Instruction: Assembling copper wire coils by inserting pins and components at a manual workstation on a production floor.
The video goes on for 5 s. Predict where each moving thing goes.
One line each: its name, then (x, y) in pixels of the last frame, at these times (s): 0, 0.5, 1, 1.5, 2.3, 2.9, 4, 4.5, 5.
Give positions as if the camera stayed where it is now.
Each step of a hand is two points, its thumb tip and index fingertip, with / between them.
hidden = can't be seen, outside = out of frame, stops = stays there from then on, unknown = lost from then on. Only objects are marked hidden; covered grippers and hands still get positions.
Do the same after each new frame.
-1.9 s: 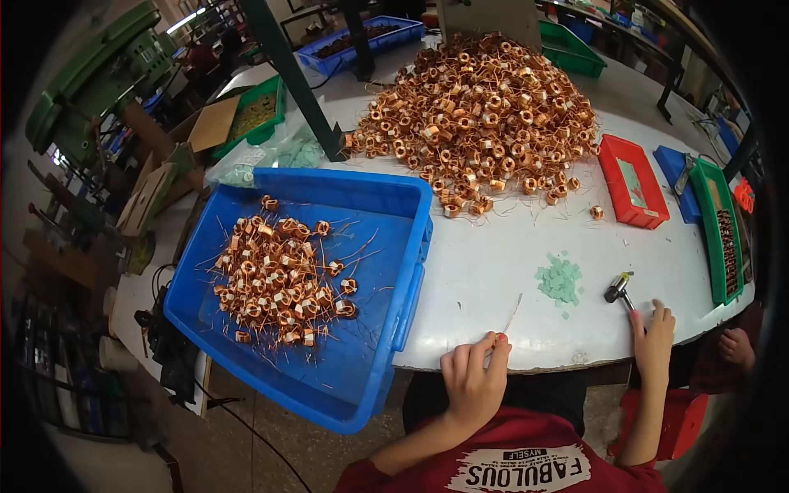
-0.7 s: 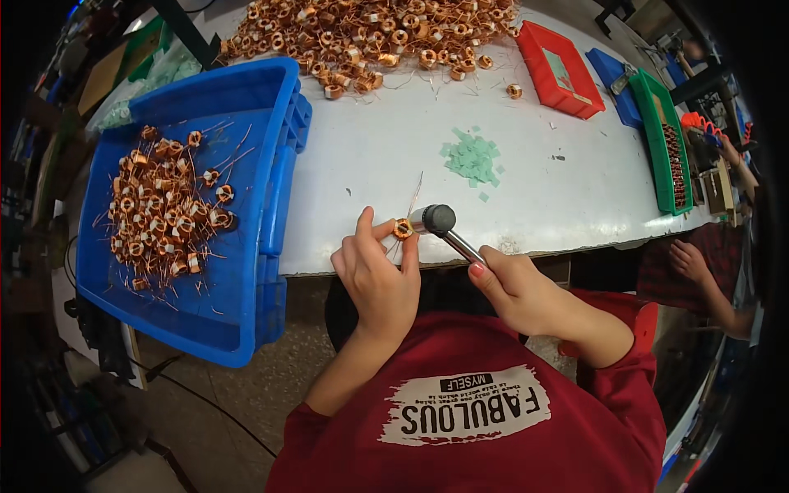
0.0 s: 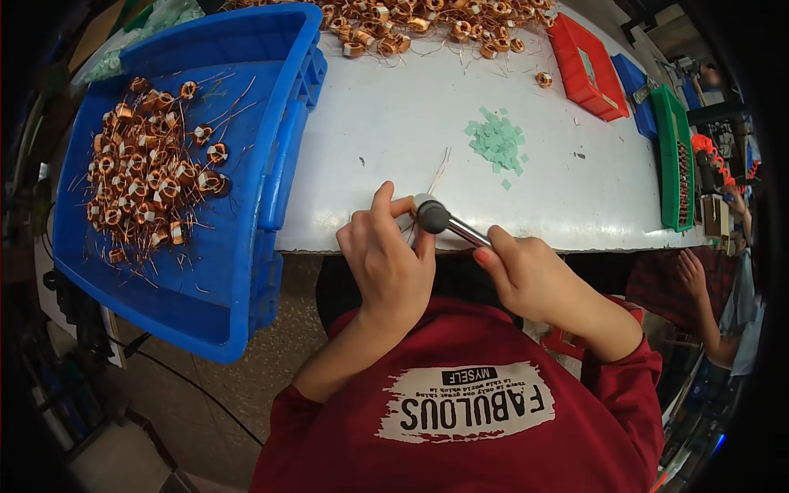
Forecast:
small mallet with black grip: (481, 242) (481, 233) (576, 236) (595, 246) (611, 191) (616, 205) stops
copper wire coil: (544, 80) (544, 80) (544, 80) (544, 80) (544, 80) hidden (518, 239) (530, 265) (545, 283)
left hand: (422, 223)/(395, 182) (425, 225)/(403, 186) (428, 219)/(431, 200) (112, 42)/(99, 31) (453, 201)/(460, 187) (441, 208)/(451, 196) (487, 252)/(501, 218) (518, 280)/(524, 251) (525, 299)/(534, 281)
right hand: (488, 249)/(504, 256) (488, 246)/(506, 248) (568, 239)/(550, 258) (587, 251)/(570, 263) (603, 194)/(617, 196) (540, 90)/(541, 84) (538, 274)/(536, 264) (548, 263)/(553, 249) (557, 228)/(556, 239)

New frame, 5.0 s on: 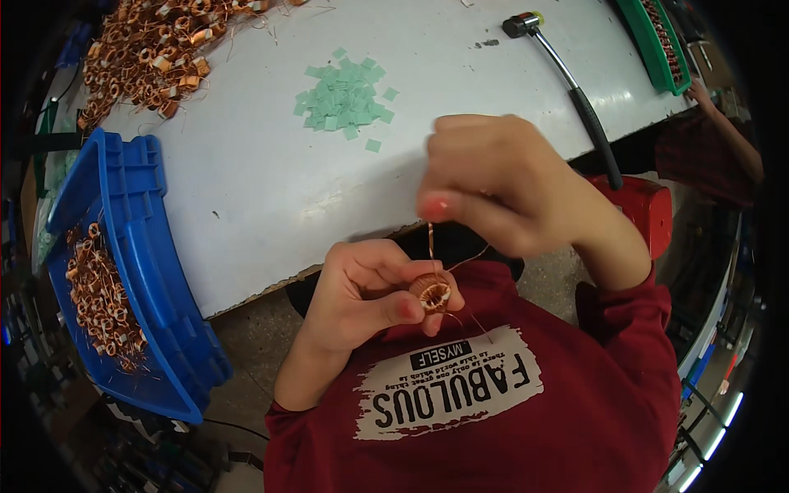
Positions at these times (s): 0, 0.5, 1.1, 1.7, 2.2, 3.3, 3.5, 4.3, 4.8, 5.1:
copper wire coil: (432, 293) (366, 260) (360, 234) (366, 246) (386, 246) (396, 259) (377, 246) (378, 259) (373, 235) (438, 265)
left hand: (418, 313)/(433, 280) (351, 289)/(378, 231) (357, 261)/(353, 206) (354, 273)/(346, 217) (403, 269)/(387, 219) (414, 283)/(359, 273) (379, 263)/(335, 260) (347, 267)/(358, 252) (382, 246)/(343, 232) (440, 258)/(414, 209)
right hand: (430, 203)/(451, 207) (444, 236)/(451, 207) (415, 267)/(417, 251) (437, 272)/(445, 264) (489, 222)/(460, 200) (452, 200)/(445, 187) (439, 279)/(432, 266) (424, 254)/(416, 245) (424, 232)/(412, 218) (436, 228)/(431, 242)

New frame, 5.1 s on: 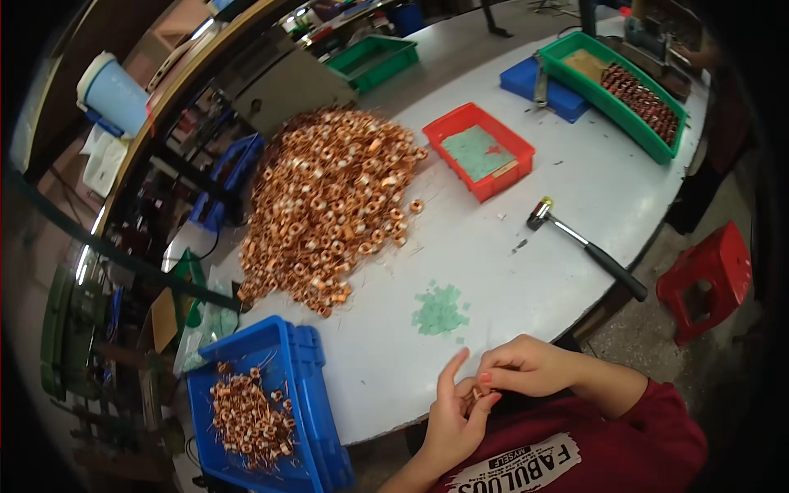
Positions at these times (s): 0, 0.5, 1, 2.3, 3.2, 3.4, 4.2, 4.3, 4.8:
copper wire coil: (478, 394) (481, 394) (438, 415) (427, 394) (438, 390) (451, 388) (469, 382) (472, 384) (480, 385)
small pale green spacer: hidden hidden hidden hidden hidden (459, 379) (474, 387) (477, 388) hidden
left hand: (493, 395)/(476, 371) (485, 400)/(486, 386) (442, 412)/(454, 405) (428, 396)/(443, 390) (437, 394)/(452, 378) (452, 393)/(466, 372) (475, 394)/(483, 370) (474, 399)/(482, 374) (485, 400)/(484, 375)
right hand: (486, 378)/(486, 386) (478, 369)/(484, 385) (496, 282)/(489, 287) (460, 319)/(453, 312) (470, 371)/(462, 367) (479, 383)/(468, 379) (488, 388)/(471, 382) (491, 389)/(468, 372) (485, 394)/(483, 320)

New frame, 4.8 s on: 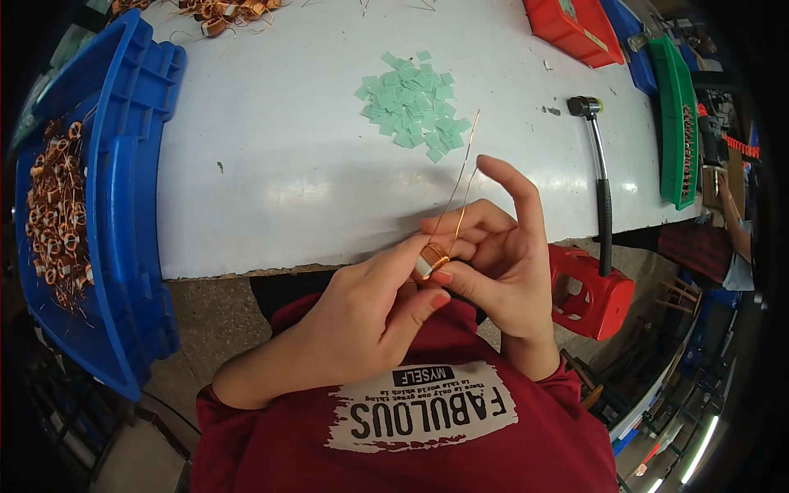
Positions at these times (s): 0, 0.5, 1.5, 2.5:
copper wire coil: (432, 261) (248, 319) hidden hidden
left hand: (431, 291)/(444, 247) (267, 321)/(283, 290) (143, 242)/(137, 205) (235, 253)/(230, 222)
right hand: (439, 284)/(480, 161) (460, 231)/(446, 214) (658, 443)/(670, 451) (602, 482)/(606, 490)

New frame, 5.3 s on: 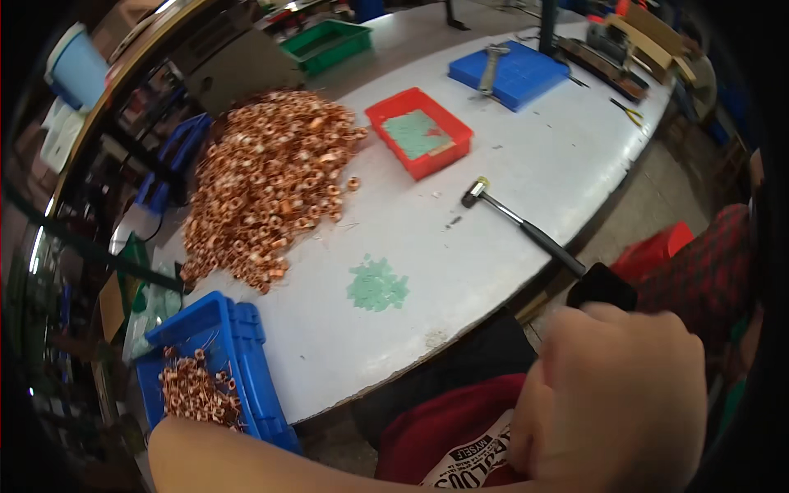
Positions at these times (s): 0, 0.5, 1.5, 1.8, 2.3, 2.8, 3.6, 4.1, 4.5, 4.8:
copper wire coil: hidden hidden hidden hidden hidden hidden (337, 325) (364, 363) (388, 379) (390, 389)
left hand: (601, 261)/(599, 246) (578, 270)/(575, 257) (374, 327)/(364, 302) (332, 353)/(320, 337) (345, 356)/(335, 344) (347, 352)/(340, 344) (341, 350)/(335, 335) (361, 368)/(366, 346) (378, 385)/(390, 358) (369, 392)/(386, 366)
right hand: (634, 272)/(637, 277) (516, 482)/outside (526, 446)/(509, 464) (447, 398)/(434, 399) (358, 205)/(362, 193) (359, 201)/(356, 183) (355, 329)/(318, 310) (363, 354)/(335, 329) (399, 345)/(397, 355) (398, 355)/(406, 361)

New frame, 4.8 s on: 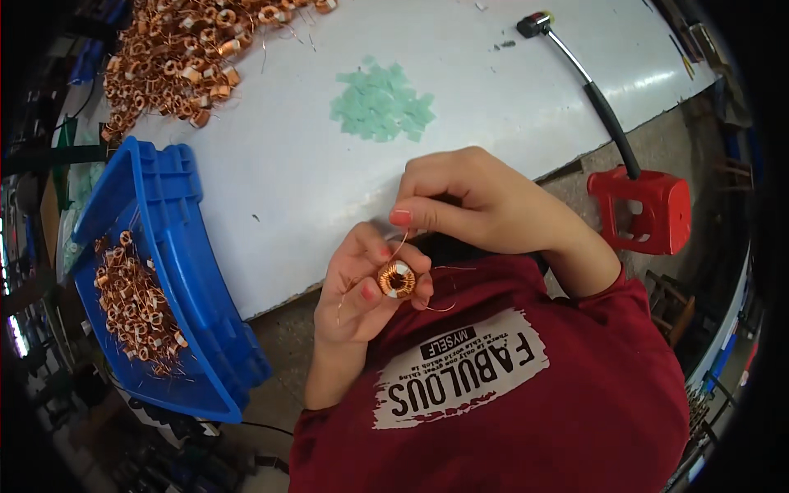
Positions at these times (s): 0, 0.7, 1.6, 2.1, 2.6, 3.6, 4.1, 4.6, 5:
copper wire coil: (396, 280) (397, 281) (448, 314) (386, 231) (361, 271) (365, 259) (434, 288) (435, 279) (435, 273)
left hand: (365, 289)/(387, 240) (371, 298)/(392, 242) (424, 329)/(450, 301) (366, 263)/(376, 205) (357, 300)/(355, 232) (348, 286)/(350, 229) (443, 299)/(455, 276) (455, 298)/(432, 275) (435, 287)/(408, 276)
right hand: (409, 221)/(420, 231) (433, 245)/(434, 246) (429, 235)/(438, 248) (455, 205)/(451, 213) (422, 295)/(404, 287) (436, 292)/(424, 293) (425, 188)/(421, 207) (455, 299)/(455, 295) (452, 184)/(484, 232)

